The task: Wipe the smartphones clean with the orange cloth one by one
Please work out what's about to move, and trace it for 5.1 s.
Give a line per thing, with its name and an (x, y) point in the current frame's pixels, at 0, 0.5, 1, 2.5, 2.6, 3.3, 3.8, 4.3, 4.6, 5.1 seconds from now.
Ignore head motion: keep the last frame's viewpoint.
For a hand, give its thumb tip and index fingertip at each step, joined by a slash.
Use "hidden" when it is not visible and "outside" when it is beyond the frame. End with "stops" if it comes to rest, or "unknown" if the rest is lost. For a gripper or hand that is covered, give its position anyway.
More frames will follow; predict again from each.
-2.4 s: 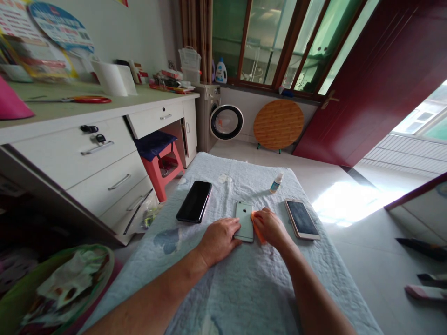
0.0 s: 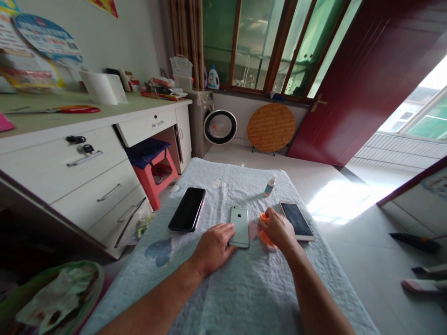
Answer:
silver iPhone with black front: (239, 227) (239, 226) (238, 227) (239, 226) (239, 226) (240, 227) (243, 223) (289, 210) (294, 215) (293, 217)
left hand: (235, 247)/(237, 233) (238, 245)/(235, 227) (240, 241)/(237, 231) (226, 244)/(238, 217) (226, 242)/(238, 219) (223, 237)/(236, 220) (220, 231)/(232, 215) (222, 231)/(232, 218) stops
right hand: (263, 218)/(265, 219) (260, 213)/(260, 213) (252, 225)/(247, 218) (236, 230)/(234, 221) (235, 232)/(234, 224) (235, 235)/(244, 222) (242, 233)/(246, 213) (284, 211)/(294, 197) (289, 214)/(299, 203) (288, 216)/(298, 204)

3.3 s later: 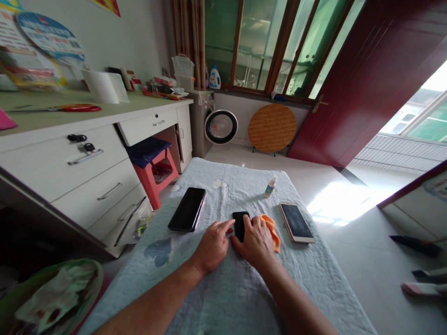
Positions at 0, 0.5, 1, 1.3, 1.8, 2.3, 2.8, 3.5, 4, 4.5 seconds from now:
silver iPhone with black front: (240, 228) (243, 224) (289, 211) (294, 217) (293, 218) (291, 215) (296, 220) stops
black smartphone: (187, 208) (187, 208) (187, 208) (187, 208) (187, 208) (187, 208) (190, 206) (190, 206) (199, 202) (227, 225)
left hand: (222, 238)/(236, 221) (220, 232)/(232, 216) (222, 232)/(232, 219) (223, 233)/(233, 220) (224, 233)/(234, 221) (226, 232)/(237, 220) (201, 208)/(192, 193) (198, 210)/(187, 196) (203, 211)/(196, 192) (228, 235)/(226, 213)
right hand: (235, 236)/(244, 223) (242, 234)/(246, 214) (284, 213)/(294, 198) (290, 216)/(300, 204) (289, 217)/(298, 206) (282, 208)/(290, 198) (259, 217)/(257, 210) (260, 218)/(257, 212) (262, 218)/(258, 212) (262, 219)/(266, 217)

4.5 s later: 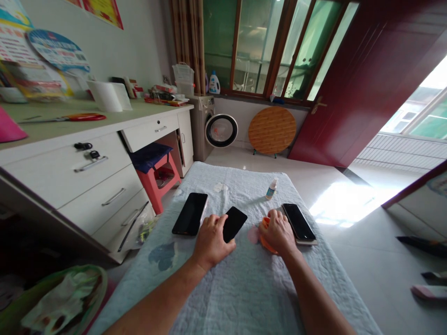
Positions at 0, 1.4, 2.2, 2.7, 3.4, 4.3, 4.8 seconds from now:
orange cloth: (265, 234) (250, 229) (246, 219) (246, 218) (245, 219) (238, 239) (240, 248)
black smartphone: (229, 228) (242, 240) stops
left hand: (231, 238)/(228, 217) (241, 274)/(241, 230) (243, 271)/(241, 231) (242, 270)/(240, 232) (243, 271)/(240, 232) (244, 272)/(240, 229) (246, 272)/(241, 229)
right hand: (265, 222)/(268, 219) (254, 219)/(252, 219) (252, 223)/(244, 215) (245, 225)/(240, 220) (246, 225)/(240, 221) (249, 244)/(237, 250) (250, 251)/(236, 252)

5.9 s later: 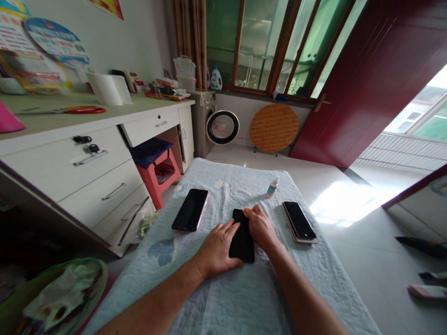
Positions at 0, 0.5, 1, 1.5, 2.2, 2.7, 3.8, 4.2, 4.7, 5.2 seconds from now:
orange cloth: (247, 212) (243, 210) (252, 216) (253, 235) (251, 248) (247, 217) (236, 210) (242, 209) (249, 210) hidden
right hand: (251, 216)/(244, 217) (246, 218)/(238, 213) (254, 218)/(248, 218) (259, 235)/(250, 236) (255, 248)/(247, 252) (251, 220)/(243, 217) (238, 210)/(234, 214) (246, 212)/(240, 214) (252, 213)/(248, 215) (237, 213)/(236, 216)

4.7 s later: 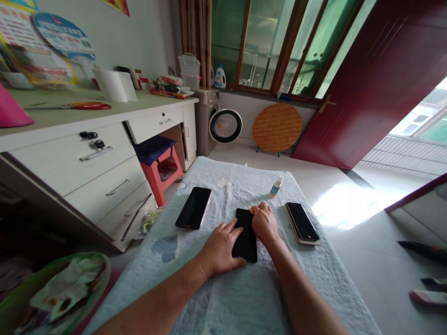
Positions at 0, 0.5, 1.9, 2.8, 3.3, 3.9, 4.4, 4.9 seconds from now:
orange cloth: (252, 209) hidden (237, 243) (241, 209) (237, 226) (237, 238) (236, 251) (239, 224)
left hand: (245, 267)/(244, 230) (246, 267)/(246, 233) (245, 264)/(236, 212) (244, 265)/(237, 214) (244, 265)/(238, 214) (243, 266)/(243, 226) (242, 269)/(242, 227) (243, 266)/(241, 219)
right hand: (255, 213)/(251, 215) (240, 212)/(239, 216) (239, 243)/(231, 248) (243, 213)/(241, 216) (239, 227)/(234, 232) (237, 250)/(234, 261) (240, 252)/(236, 261) (240, 225)/(237, 231)

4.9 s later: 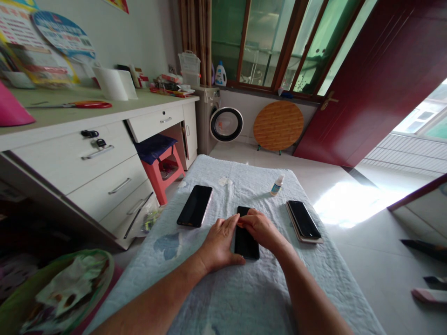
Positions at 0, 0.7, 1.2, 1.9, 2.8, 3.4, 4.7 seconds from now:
orange cloth: (240, 222) (241, 210) (253, 208) (241, 206) (252, 207) (242, 216) (250, 254)
right hand: (242, 223)/(239, 229) (242, 210)/(241, 214) (254, 209)/(253, 214) (242, 211)/(238, 211) (253, 211)/(249, 212) (244, 217)/(240, 221) (254, 254)/(255, 260)

